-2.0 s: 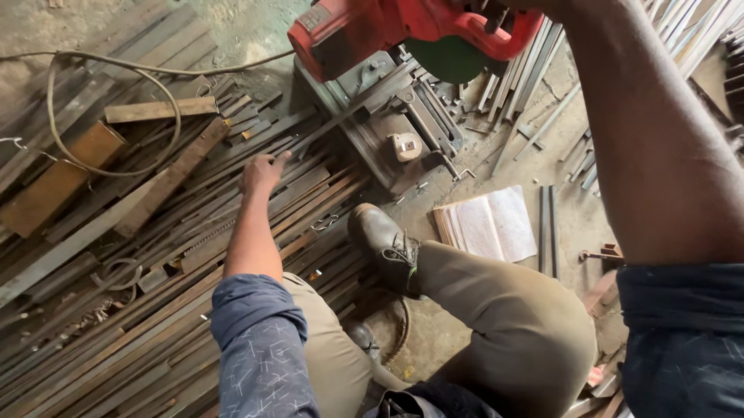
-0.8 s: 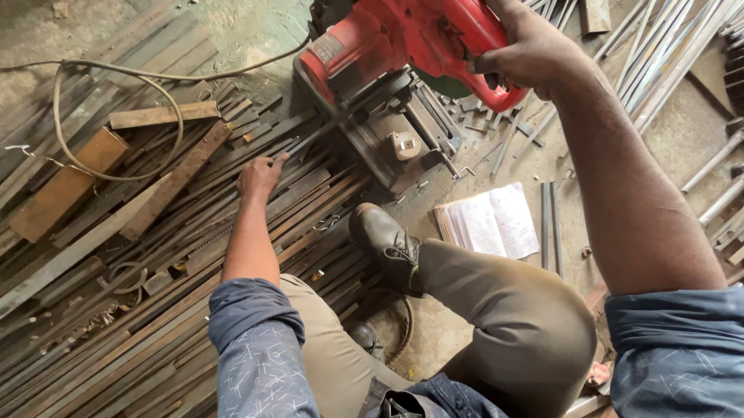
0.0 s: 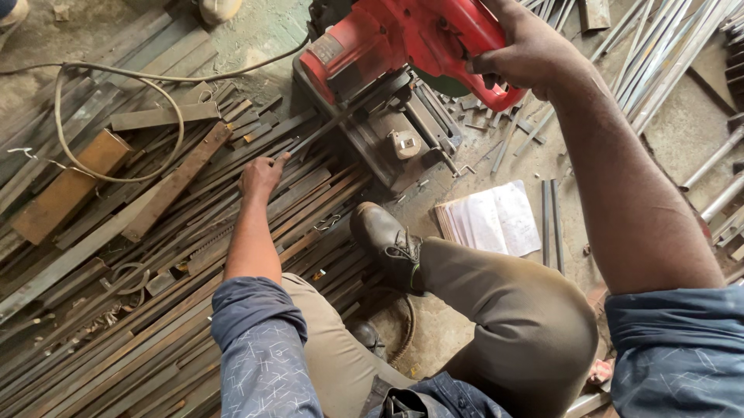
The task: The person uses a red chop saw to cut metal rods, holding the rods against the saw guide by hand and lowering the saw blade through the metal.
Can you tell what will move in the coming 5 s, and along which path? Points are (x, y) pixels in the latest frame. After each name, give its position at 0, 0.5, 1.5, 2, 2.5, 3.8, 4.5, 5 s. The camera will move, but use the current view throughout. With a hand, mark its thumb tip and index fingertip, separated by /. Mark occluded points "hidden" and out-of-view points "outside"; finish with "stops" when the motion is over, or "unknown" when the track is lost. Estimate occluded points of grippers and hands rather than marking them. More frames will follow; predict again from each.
red chop saw: (401, 46) (405, 46) (390, 30) (401, 33) (411, 33) (408, 36) (391, 3) outside
long square metal rod: (305, 143) (307, 140) (302, 145) (313, 145) (327, 139) (331, 140) (344, 155) (344, 155)
left hand: (289, 155)/(274, 164) (291, 155)/(274, 161) (293, 159)/(276, 163) (298, 157)/(280, 162) (300, 157)/(282, 166) (301, 156)/(283, 156) (265, 193)/(243, 192) (258, 197)/(242, 191)
right hand: (477, 70)/outside (476, 71)/outside (463, 79)/outside (475, 83)/(478, 2) (483, 89)/(484, 12) (485, 83)/(480, 11) outside outside

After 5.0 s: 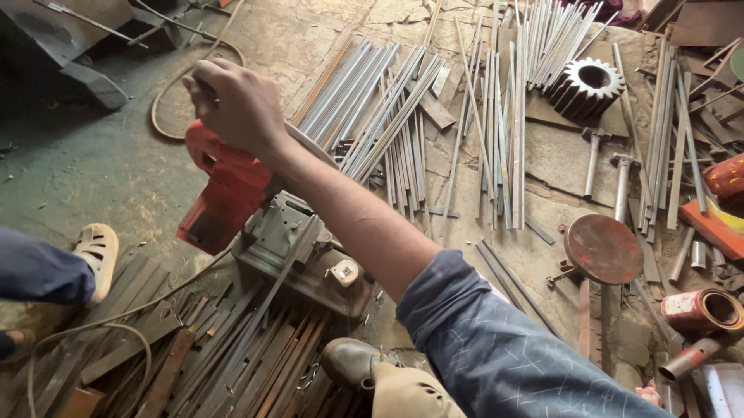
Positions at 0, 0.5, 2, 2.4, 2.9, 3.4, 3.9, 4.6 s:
red chop saw: (238, 174) (227, 177) (240, 199) stops
white tape measure: (344, 272) (344, 272) (345, 297) (346, 306) (353, 299) (351, 311) (323, 345) outside
long square metal rod: (258, 316) (258, 316) (258, 316) (234, 348) (238, 362) (255, 343) stops
left hand: (218, 398)/(203, 399) (228, 395)/(220, 392) outside (264, 354)/(260, 340) (258, 363)/(249, 364) (265, 349)/(252, 348) (333, 352)/(313, 313) outside
right hand: (184, 81)/(197, 85) (162, 77)/(175, 84) (336, 318)/(331, 305) (346, 323)/(336, 290) (343, 317)/(344, 284) (341, 302)/(338, 295) (320, 327)/(315, 327) (409, 207)/(412, 210)

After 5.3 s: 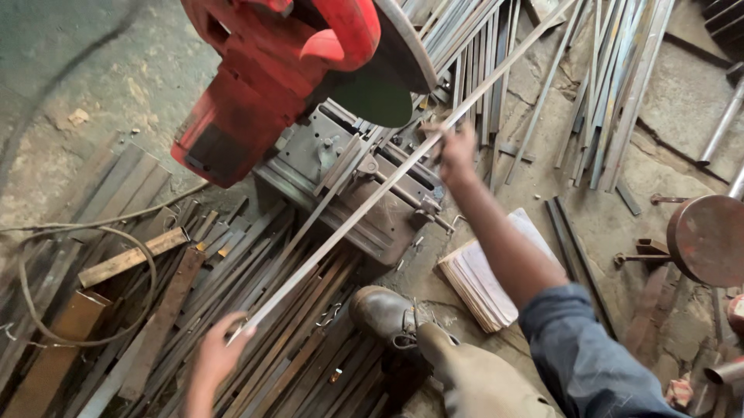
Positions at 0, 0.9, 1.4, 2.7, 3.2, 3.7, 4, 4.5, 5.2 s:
white tape measure: (230, 338) (296, 308) (303, 308) (258, 302) (306, 279) (320, 272) (320, 272) (279, 274) (240, 301)
left hand: (253, 326)/(246, 312) (314, 294)/(305, 297) (321, 296)/(313, 301) (270, 297)/(267, 298) (325, 268)/(318, 274) (339, 261)/(332, 266) (338, 263)/(332, 268) (295, 266)/(287, 267) (258, 291)/(249, 293)
right hand: (444, 127)/(456, 116) (415, 115)/(426, 96) (419, 116)/(428, 95) (376, 164)/(369, 164) (387, 144)/(384, 148) (401, 140)/(398, 143) (402, 141)/(400, 143) (386, 149)/(382, 153) (359, 210)/(355, 205)

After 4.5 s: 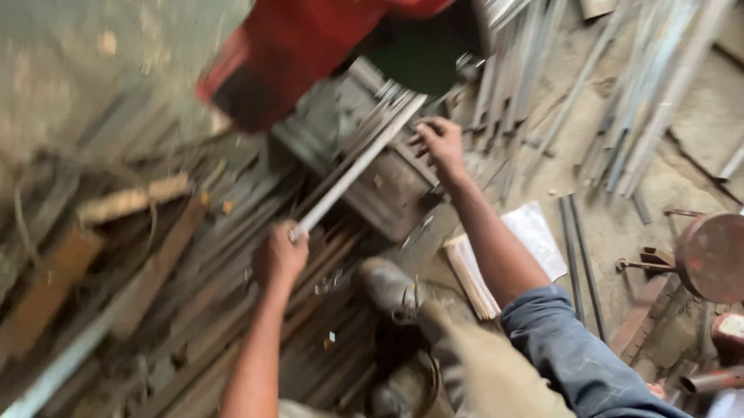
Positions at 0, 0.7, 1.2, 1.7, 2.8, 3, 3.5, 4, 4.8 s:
white tape measure: (288, 238) (261, 249) (286, 235) (272, 255) (242, 298) (243, 297) (253, 289) (298, 270) (354, 246)
left hand: (306, 232)/(297, 232) (262, 252)/(252, 252) (269, 244)/(262, 251) (256, 271)/(247, 272) (254, 288)/(242, 285) (254, 288)/(242, 285) (269, 281)/(251, 274) (322, 269)/(310, 262) (347, 241)/(349, 237)
right hand: (419, 130)/(414, 134) (378, 188)/(375, 182) (397, 186)/(386, 179) (390, 179)/(382, 179) (396, 143)/(397, 140) (396, 140)/(398, 138) (404, 188)/(402, 190) (435, 134)/(425, 132) (364, 263)/(351, 226)

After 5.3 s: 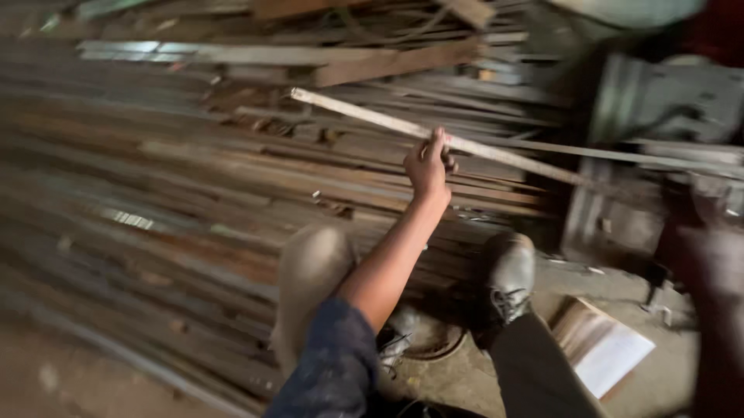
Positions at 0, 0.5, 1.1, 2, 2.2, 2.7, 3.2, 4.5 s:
red chop saw: (715, 29) (715, 29) (715, 29) (715, 29) (715, 29) hidden hidden outside
white tape measure: hidden hidden outside (613, 274) (627, 286) (645, 273) stops
long square metal rod: (523, 145) (523, 145) (523, 145) (523, 145) (511, 153) (519, 124) (534, 124) (552, 118)
left hand: (444, 131)/(450, 140) (354, 139)/(357, 144) (350, 132)/(350, 130) (572, 234)/(558, 244) (548, 188)/(529, 181) (520, 138)/(505, 131) (526, 132)/(509, 127) (533, 130)/(519, 127)

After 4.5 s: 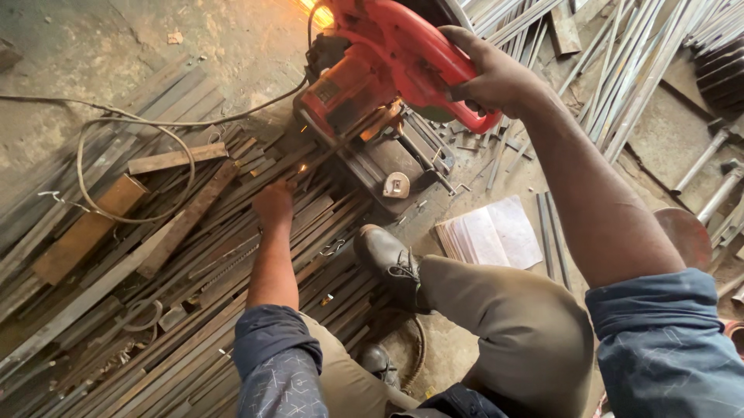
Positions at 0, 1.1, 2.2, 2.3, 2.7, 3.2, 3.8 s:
right hand: (451, 99)/(442, 28) (455, 104)/(445, 34) (458, 110)/(447, 46) (456, 111)/(447, 47) (451, 112)/(447, 50) (460, 114)/(451, 51) (438, 86)/(442, 48)

